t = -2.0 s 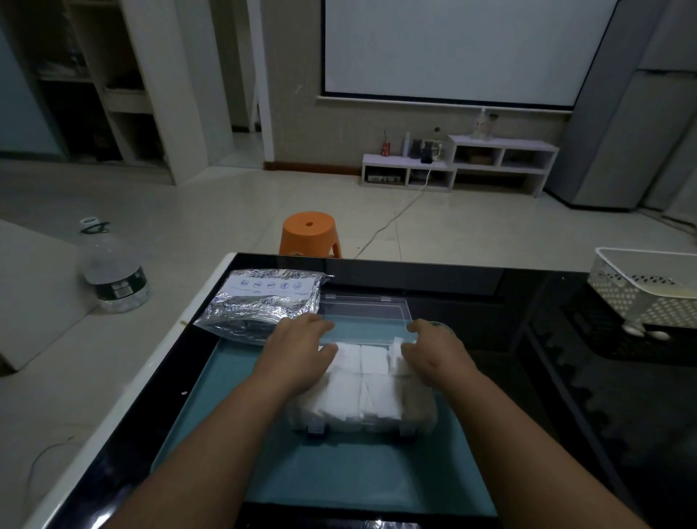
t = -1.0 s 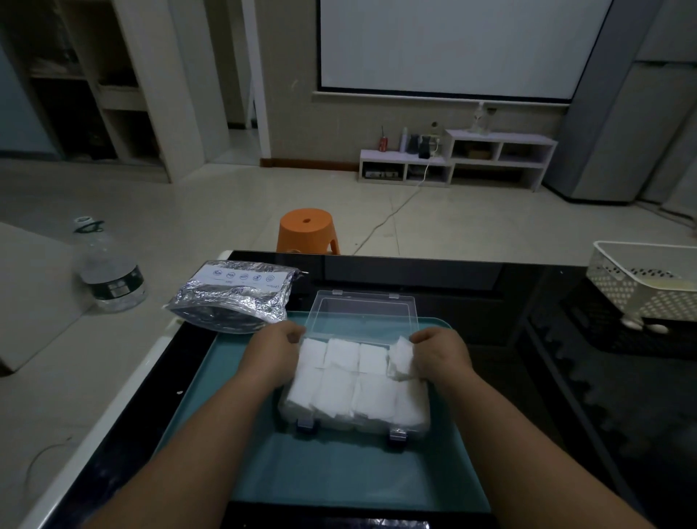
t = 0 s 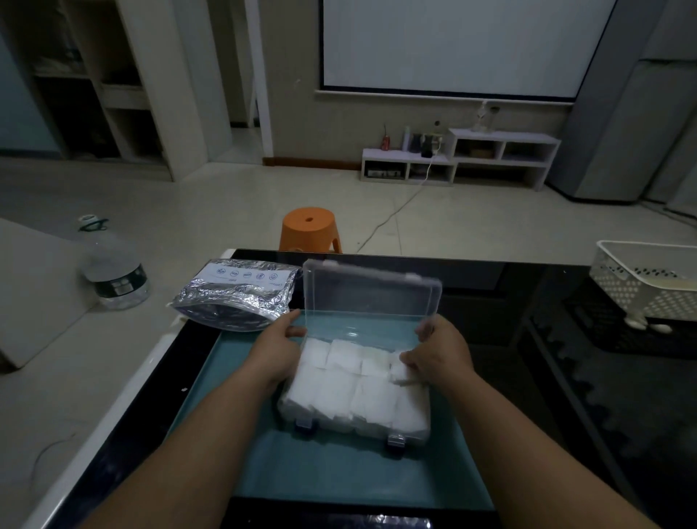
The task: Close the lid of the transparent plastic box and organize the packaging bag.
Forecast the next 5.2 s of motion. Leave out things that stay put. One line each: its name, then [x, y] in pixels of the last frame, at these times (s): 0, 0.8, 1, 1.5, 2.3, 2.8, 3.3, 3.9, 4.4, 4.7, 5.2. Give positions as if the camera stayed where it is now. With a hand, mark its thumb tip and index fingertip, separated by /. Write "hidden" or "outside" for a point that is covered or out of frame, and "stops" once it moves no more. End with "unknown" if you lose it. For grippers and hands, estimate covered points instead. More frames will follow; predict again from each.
transparent plastic box of white blocks: [356, 385] [352, 377] [353, 376] [354, 367] [355, 367] [354, 368] [358, 360] stops
left hand: [295, 355]/[302, 315] [278, 350]/[305, 341] [290, 355]/[305, 348] [341, 401]/[331, 344] [354, 389]/[332, 341] [300, 375]/[319, 347] [309, 363]/[312, 348] [331, 385]/[315, 346] [331, 377]/[313, 353] [321, 384]/[316, 345] [319, 378]/[315, 347]
right hand: [404, 354]/[415, 332] [411, 339]/[415, 347] [401, 360]/[407, 358] [394, 392]/[393, 341] [390, 382]/[392, 341] [389, 372]/[401, 334] [402, 369]/[401, 336] [396, 384]/[396, 342] [381, 388]/[395, 347] [386, 378]/[394, 345] [393, 386]/[393, 343]

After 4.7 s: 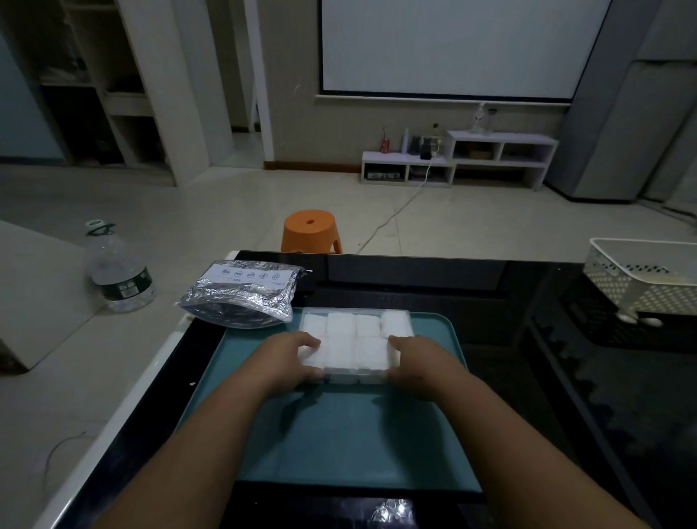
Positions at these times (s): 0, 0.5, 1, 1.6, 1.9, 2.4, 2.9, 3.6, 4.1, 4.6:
transparent plastic box of white blocks: [355, 345] [356, 346] [359, 341] [397, 333] [392, 338] stops
silver foil packaging bag: [243, 292] [243, 292] [243, 292] [243, 292] [248, 294] [357, 286] [364, 290] [349, 304] [358, 298] [335, 284]
left hand: [322, 377]/[318, 341] [321, 371]/[317, 342] [297, 366]/[308, 347] [302, 340]/[304, 318] [290, 336]/[280, 294] [343, 341]/[361, 294] [286, 299]/[274, 283] [304, 304]/[304, 260] [308, 318]/[315, 278] [310, 318]/[305, 269]
right hand: [384, 370]/[392, 340] [391, 377]/[391, 338] [370, 360]/[360, 346] [406, 347]/[399, 336] [382, 334]/[373, 319] [375, 322]/[381, 274] [405, 277]/[403, 273] [409, 308]/[402, 279] [412, 294]/[414, 249] [396, 317]/[390, 284]

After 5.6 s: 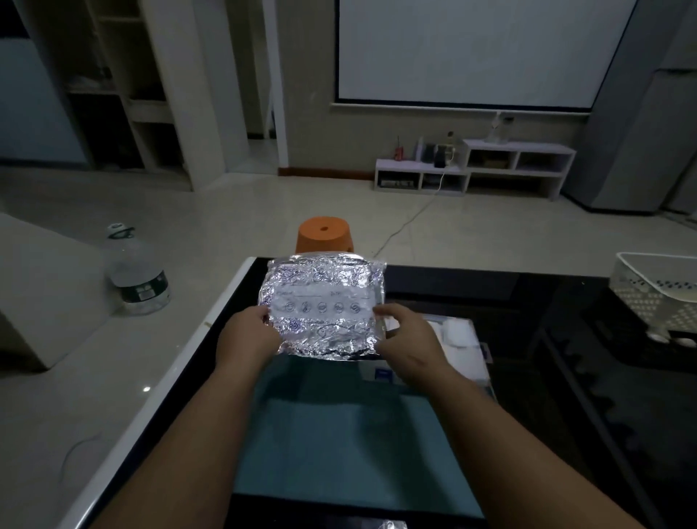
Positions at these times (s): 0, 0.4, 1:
silver foil packaging bag: [323, 305] [299, 319] [293, 336]
left hand: [267, 337]/[273, 307] [256, 344]/[249, 334] [304, 371]/[303, 377]
right hand: [381, 340]/[372, 309] [342, 350]/[342, 327] [332, 379]/[338, 378]

